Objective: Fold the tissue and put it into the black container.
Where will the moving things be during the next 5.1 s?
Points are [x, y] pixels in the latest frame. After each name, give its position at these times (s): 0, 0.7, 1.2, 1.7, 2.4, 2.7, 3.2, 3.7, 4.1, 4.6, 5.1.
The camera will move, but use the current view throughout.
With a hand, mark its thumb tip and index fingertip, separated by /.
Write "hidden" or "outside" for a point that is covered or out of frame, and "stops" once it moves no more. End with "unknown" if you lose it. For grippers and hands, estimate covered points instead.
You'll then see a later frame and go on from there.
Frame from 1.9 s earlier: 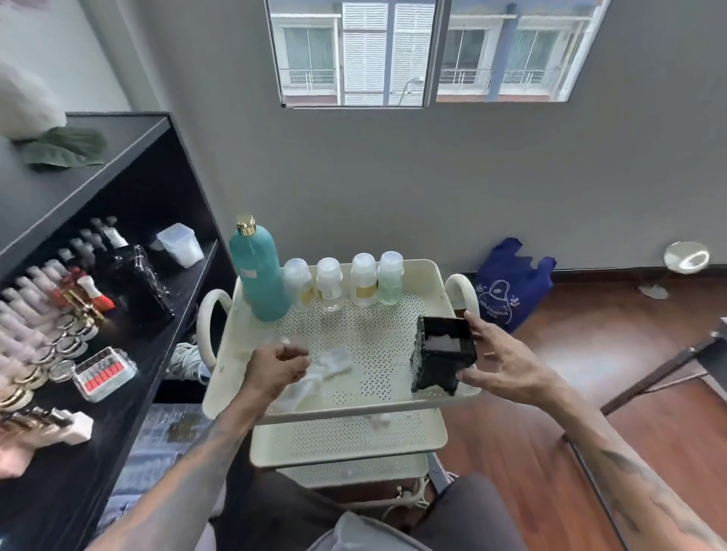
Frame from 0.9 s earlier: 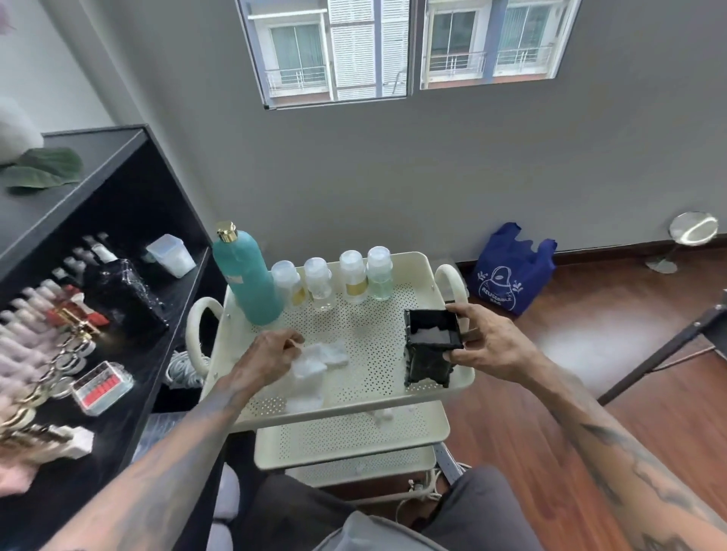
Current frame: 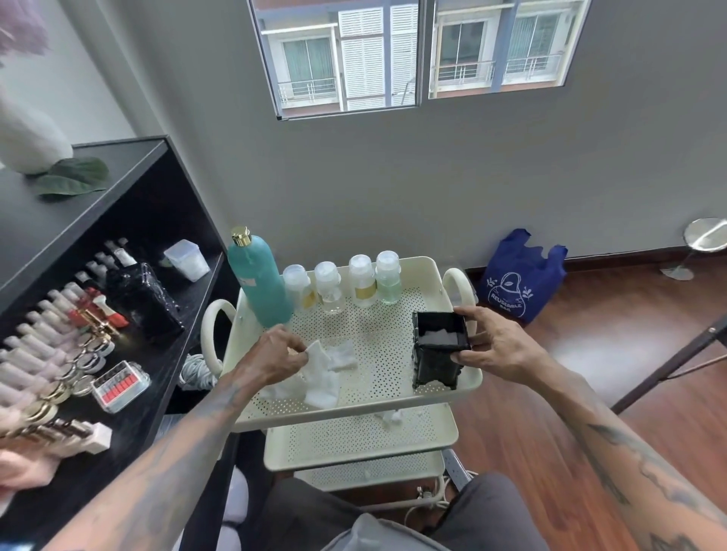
black square container: [438, 349] [436, 349] [445, 352] [452, 355] [439, 346] [400, 345] [400, 345] [400, 345] [400, 345] [400, 345] [425, 344]
white tissue square: [317, 359] [366, 307] [444, 325] [451, 338] [446, 338] [446, 338] [446, 338] hidden hidden hidden hidden
white tissue square: [342, 356] [342, 356] [342, 356] [342, 356] [342, 356] [342, 356] [333, 351] [339, 291] [422, 322] [430, 329] [437, 335]
left hand: [307, 352]/[307, 356] [355, 307]/[352, 299] [433, 320]/[433, 316] [425, 337]/[444, 344] [321, 372]/[320, 369] [320, 411]/[318, 399] [324, 406]/[317, 395] [320, 401]/[312, 393] [325, 402]/[317, 395] [329, 404]/[321, 392] [321, 390]/[322, 393]
right hand: [456, 359]/[454, 308] [450, 360]/[449, 308] [455, 359]/[454, 308] [456, 359]/[455, 309] [453, 354]/[460, 304] [345, 347]/[339, 340] [347, 343]/[342, 348] [344, 300]/[346, 294] [432, 321]/[435, 320] [454, 332]/[458, 348] [467, 353]/[450, 305]

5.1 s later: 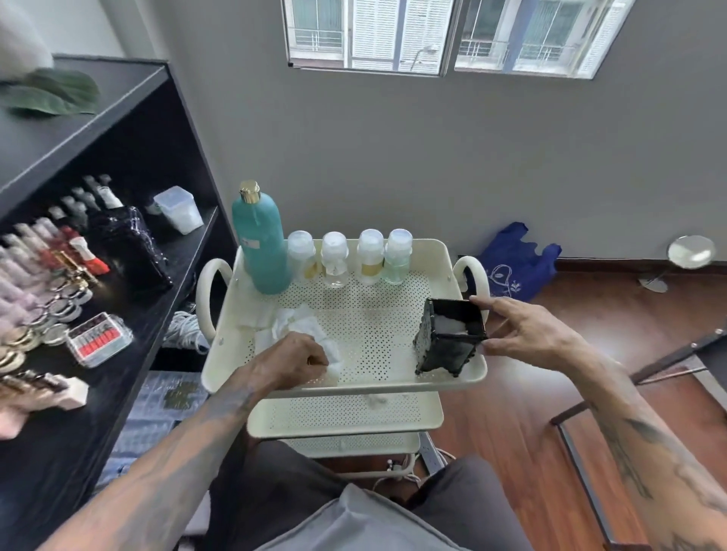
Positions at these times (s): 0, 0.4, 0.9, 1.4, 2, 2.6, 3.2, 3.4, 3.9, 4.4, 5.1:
black square container: [449, 336] [452, 338] [453, 340] [452, 338] [458, 339] [456, 337] [455, 344] [455, 348] [441, 349] [427, 341] [427, 341]
white tissue square: [331, 356] [328, 353] [335, 362] [330, 354] [348, 355] [370, 344] [465, 321] [468, 329] [453, 329] [439, 329] [439, 329]
left hand: [320, 367]/[320, 370] [325, 355]/[329, 350] [328, 357]/[349, 356] [327, 361]/[333, 347] [344, 350]/[359, 346] [366, 347]/[367, 344] [444, 316]/[449, 326] [453, 325]/[450, 322] [446, 331]/[443, 337] [293, 364]/[288, 353] [288, 350]/[292, 345]
right hand: [480, 348]/[468, 297] [479, 350]/[468, 298] [479, 350]/[468, 299] [478, 348]/[466, 296] [481, 348]/[471, 296] [482, 347]/[471, 295] [478, 347]/[471, 295] [475, 349]/[468, 296] [466, 353]/[461, 303] [442, 322]/[442, 278] [307, 322]/[309, 327]

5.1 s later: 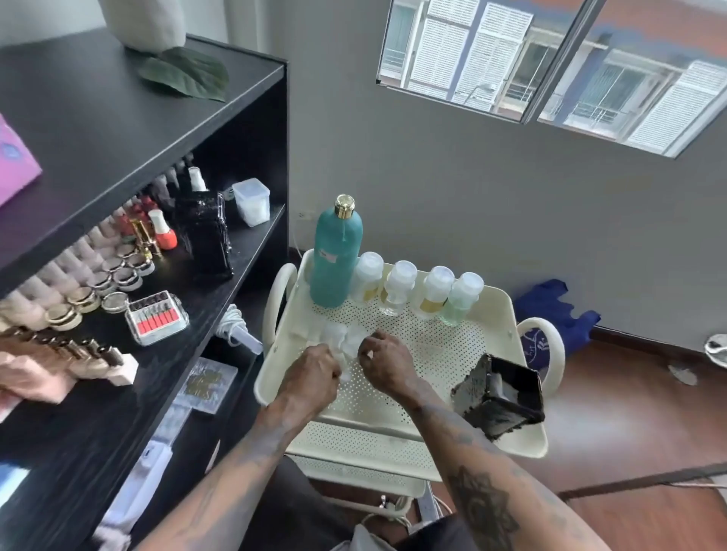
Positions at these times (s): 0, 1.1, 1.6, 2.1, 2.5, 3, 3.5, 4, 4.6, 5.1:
white tissue square: [333, 336] [333, 336] [335, 339] [402, 314] [413, 306] [497, 354] [490, 355] [498, 370] [489, 342] [473, 315]
left hand: [339, 371]/[342, 366] [349, 373]/[352, 364] [345, 372]/[347, 364] [417, 337]/[420, 330] [440, 300]/[436, 289] [515, 358]/[522, 358] [511, 345]/[506, 338] [515, 364]/[515, 363] [499, 341]/[497, 343] [488, 312]/[480, 304]
right hand: [361, 345]/[360, 350] [506, 374]/[504, 378] [498, 381]/[486, 375] [514, 413]/[515, 352] stops

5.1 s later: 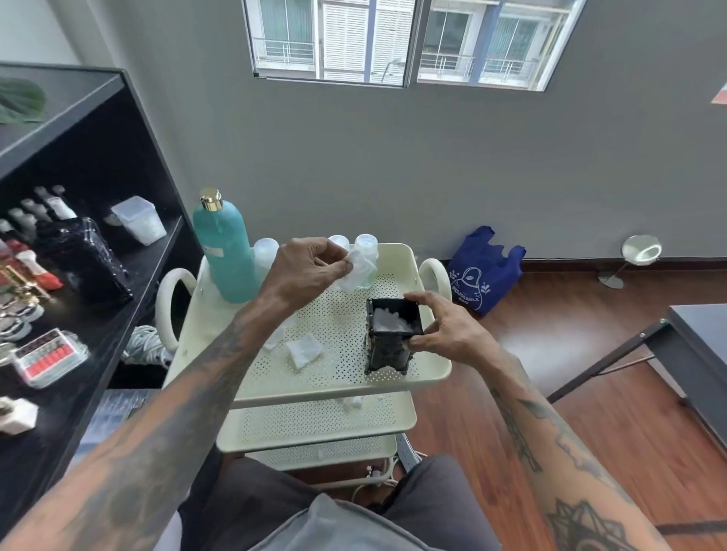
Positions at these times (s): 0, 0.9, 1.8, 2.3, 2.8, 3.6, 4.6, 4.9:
white tissue square: [357, 270] [395, 323] [395, 323] hidden hidden hidden hidden hidden
white tissue square: [304, 351] [304, 351] [291, 341] [377, 284] [381, 319] hidden hidden hidden
white tissue square: [274, 339] hidden [260, 331] [263, 328] [270, 333] [398, 326] [379, 319] [379, 319]
white tissue square: [222, 323] [222, 323] [222, 323] [222, 323] [222, 323] [222, 323] [235, 326] [242, 329]
left hand: [355, 261]/[349, 257] [372, 278]/[379, 294] [269, 344]/[270, 338] [263, 334]/[264, 340] [268, 338]/[275, 344] [392, 323]/[383, 334] [225, 336]/[234, 333] [234, 336]/[240, 336]
right hand: [408, 346]/[404, 294] [413, 347]/[409, 297] [298, 344]/[301, 346] [384, 293]/[389, 295] [400, 324]/[382, 329] [402, 351]/[399, 295] [291, 300]/[286, 294] [283, 317]/[285, 314]

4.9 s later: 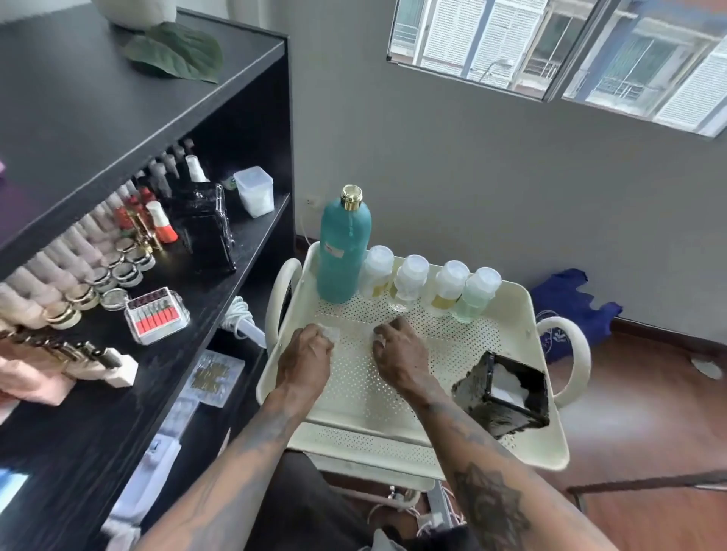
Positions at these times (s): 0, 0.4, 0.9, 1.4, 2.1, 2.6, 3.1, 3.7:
black square container: [502, 395] [502, 395] [502, 395] [502, 395] [493, 395] [492, 398] [496, 393] [518, 404]
white tissue square: [327, 334] [318, 335] [333, 338] [519, 387] [501, 381] hidden hidden hidden
white tissue square: [378, 334] [357, 357] [543, 364] [560, 369] [503, 373] [478, 374] [501, 380] [525, 391]
left hand: [322, 341]/[325, 341] [316, 346]/[319, 343] [333, 344]/[336, 341] [520, 384]/[512, 387] [491, 401]/[485, 374] [487, 402]/[479, 371] [486, 401]/[479, 371] [513, 418]/[506, 385]
right hand: [374, 336]/[375, 330] [353, 349]/[351, 350] [556, 366]/[553, 362] [575, 373]/[569, 369] [526, 373]/[519, 371] [504, 391]/[486, 373] [550, 392]/[545, 364] [548, 427]/[546, 362]

